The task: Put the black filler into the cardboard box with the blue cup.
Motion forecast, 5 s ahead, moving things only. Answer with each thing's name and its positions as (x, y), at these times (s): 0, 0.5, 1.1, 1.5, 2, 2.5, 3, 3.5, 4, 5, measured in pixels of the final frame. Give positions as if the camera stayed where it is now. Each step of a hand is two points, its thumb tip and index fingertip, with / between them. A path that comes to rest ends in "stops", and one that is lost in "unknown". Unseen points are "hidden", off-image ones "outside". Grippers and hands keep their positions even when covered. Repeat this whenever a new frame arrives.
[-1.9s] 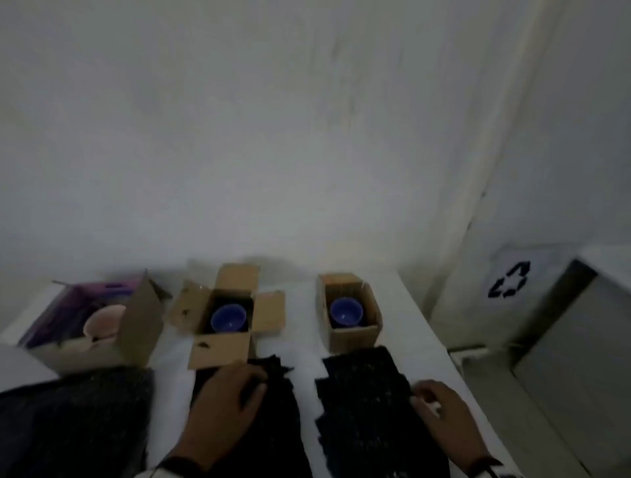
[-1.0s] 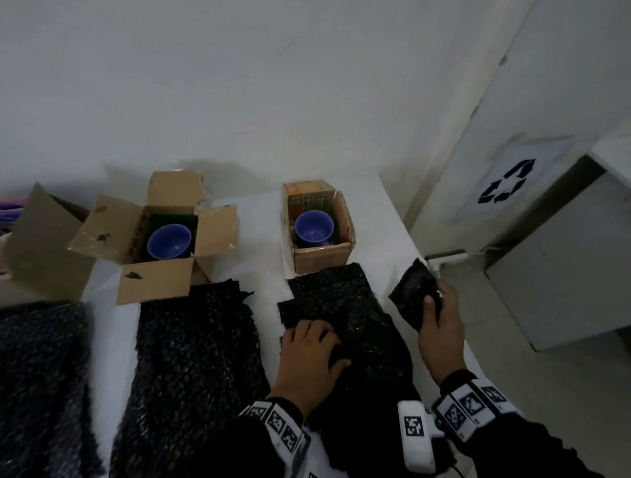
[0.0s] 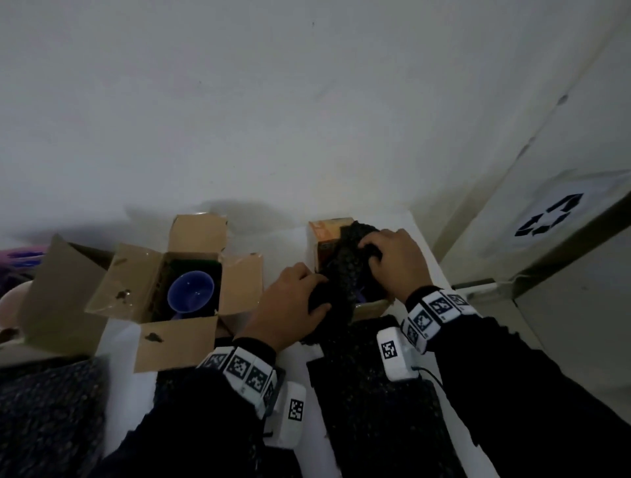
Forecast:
black bubble wrap sheet: (340, 281) (334, 276) (335, 271) (339, 281) (336, 295) (352, 254) (337, 253) (351, 252) (351, 252) hidden
black bubble wrap sheet: (370, 379) (370, 379) (370, 379) (370, 379) (370, 379) (370, 379) (370, 379) (370, 379) (374, 378) (388, 297)
left hand: (333, 304)/(327, 279) (327, 305)/(324, 284) (315, 279)/(314, 270) (321, 275)/(328, 262) (330, 303)/(325, 305) (344, 306)/(340, 309) (335, 309)/(331, 294) (336, 308)/(327, 311) (365, 409)/(352, 380) (366, 321)/(362, 302)
right hand: (376, 255)/(361, 245) (367, 254)/(353, 248) (350, 250)/(352, 242) (357, 289)/(350, 262) (339, 305)/(345, 315) (357, 279)/(360, 293) (344, 258)/(361, 263) (382, 278)/(379, 273) (383, 411)/(395, 398) (419, 295)/(398, 291)

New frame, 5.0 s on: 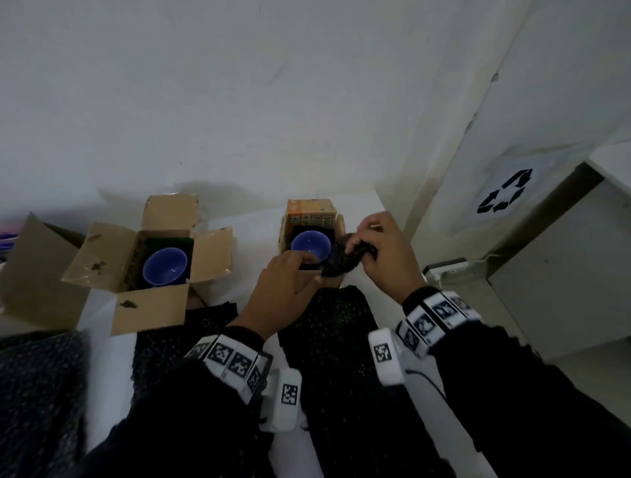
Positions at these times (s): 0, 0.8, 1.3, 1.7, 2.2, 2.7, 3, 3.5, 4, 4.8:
black bubble wrap sheet: (342, 256) (329, 248) (332, 254) (333, 255) (330, 254) (324, 257) (326, 255) (323, 258) (328, 256) hidden
black bubble wrap sheet: (350, 360) (350, 360) (350, 360) (350, 360) (350, 360) (350, 360) (350, 360) (350, 360) (334, 340) (341, 314)
left hand: (321, 276)/(319, 262) (308, 292)/(316, 273) (322, 299)/(333, 276) (330, 302)/(327, 278) (325, 306)/(326, 277) (308, 281)/(321, 269) (309, 279)/(312, 273) (296, 280)/(308, 269) (321, 341)/(312, 313) (350, 347)/(324, 300)
right hand: (369, 254)/(350, 250) (341, 265)/(339, 266) (338, 243)/(332, 246) (336, 252)/(337, 236) (337, 263)/(335, 266) (333, 274)/(337, 271) (336, 274)/(344, 267) (344, 274)/(336, 264) (340, 353)/(347, 335) (357, 309)/(363, 306)

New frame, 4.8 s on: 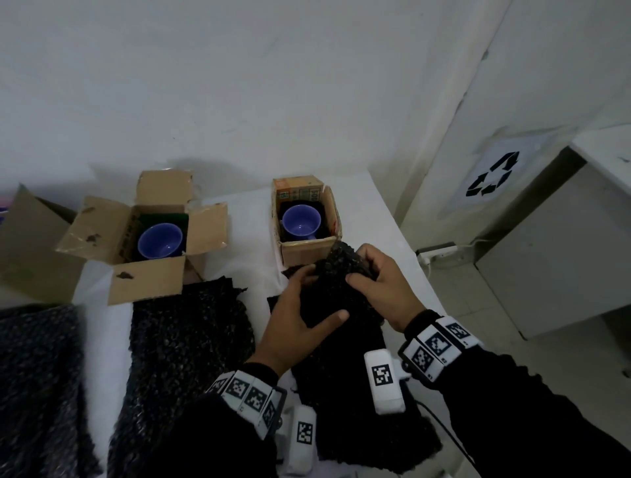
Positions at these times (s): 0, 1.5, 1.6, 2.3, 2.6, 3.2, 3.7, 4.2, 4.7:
black bubble wrap sheet: (335, 281) (287, 218) (287, 220) (282, 214) (286, 216) (284, 216) (281, 216) (279, 213) (279, 204)
left hand: (344, 310)/(319, 269) (294, 241)/(281, 239) (290, 241)/(278, 243) (287, 255)/(278, 236) (284, 257)/(273, 235) (281, 260)/(268, 243) (285, 261)/(272, 249) (283, 259)/(274, 239) (283, 257)/(275, 241)
right hand: (350, 276)/(356, 273) (290, 213)/(279, 202) (289, 213)/(282, 208) (289, 211)/(278, 208) (303, 216)/(281, 209) (294, 220)/(273, 209) (290, 214)/(279, 207) (292, 217)/(276, 208) (308, 212)/(302, 204)

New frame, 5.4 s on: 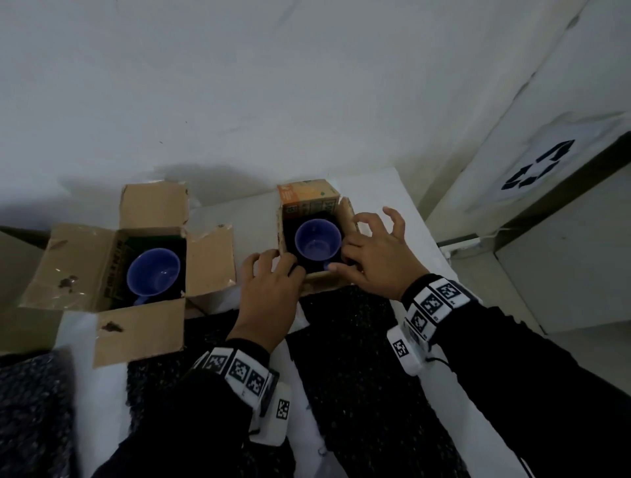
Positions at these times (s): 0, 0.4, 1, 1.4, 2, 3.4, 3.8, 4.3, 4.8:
black bubble wrap sheet: (365, 375) (365, 375) (372, 382) (364, 372) (358, 339) (325, 252) (323, 258) (320, 265) (323, 266)
left hand: (291, 290)/(292, 284) (299, 329)/(300, 284) (335, 360)/(336, 337) (316, 356)/(312, 337) (324, 324)/(347, 300) (314, 256)/(294, 253) (296, 249)/(293, 253) (304, 254)/(307, 253) (321, 286)/(311, 275)
right hand: (332, 263)/(353, 267) (340, 363)/(343, 315) (351, 361)/(346, 322) (384, 312)/(387, 308) (411, 302)/(399, 261) (341, 251)/(361, 230) (355, 253)/(342, 240) (341, 268)/(338, 267) (326, 283)/(334, 269)

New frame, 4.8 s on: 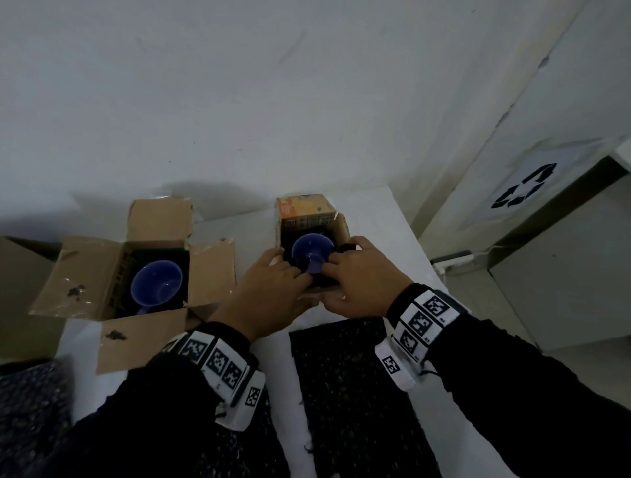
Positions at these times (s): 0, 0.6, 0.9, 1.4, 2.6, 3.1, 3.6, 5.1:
black bubble wrap sheet: (319, 279) (318, 275) (318, 278) (315, 277) (316, 293) hidden hidden hidden
black bubble wrap sheet: (360, 399) (360, 399) (360, 399) (360, 399) (349, 413) (328, 240) (317, 246) (324, 244)
left hand: (318, 298)/(308, 287) (321, 315)/(307, 278) (317, 307)/(307, 268) (302, 292)/(290, 294) (322, 344)/(315, 314) (275, 244)/(270, 234) (297, 285)/(296, 275) (314, 325)/(313, 287)
right hand: (322, 295)/(330, 282) (337, 286)/(339, 264) (330, 295)/(339, 279) (344, 289)/(339, 285) (340, 335)/(344, 312) (365, 245)/(370, 238) (355, 230)/(337, 227) (326, 307)/(343, 303)

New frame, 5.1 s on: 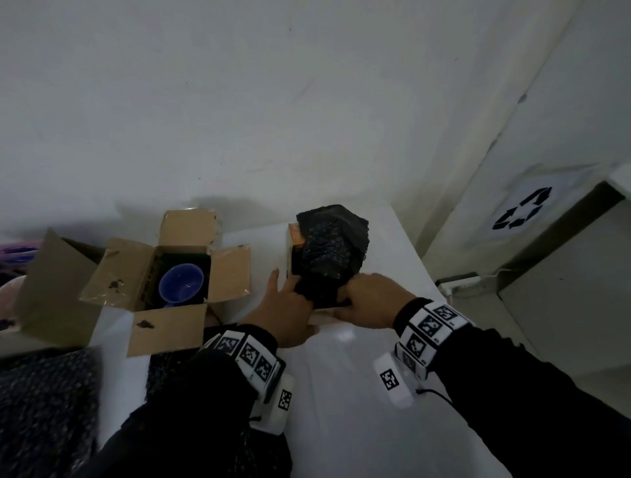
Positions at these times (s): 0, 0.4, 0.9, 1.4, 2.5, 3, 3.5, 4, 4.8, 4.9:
black bubble wrap sheet: (329, 251) (321, 256) (318, 265) (325, 258) (319, 269) (316, 276) (317, 279) (317, 277) stops
left hand: (318, 325)/(319, 292) (309, 259)/(305, 247) (304, 266)/(314, 227) (324, 245)/(313, 212) (303, 273)/(308, 232) (300, 267)/(305, 263) (304, 274)/(295, 267) (300, 269)/(298, 266) (307, 299)/(291, 295) (317, 304)/(293, 296)
right hand: (329, 307)/(345, 305) (340, 256)/(342, 236) (325, 268)/(321, 263) (343, 258)/(335, 243) (339, 263)/(330, 237) (330, 259)/(335, 264) (329, 265)/(313, 255) (335, 269)/(336, 258) (333, 302)/(342, 266) (329, 301)/(338, 268)

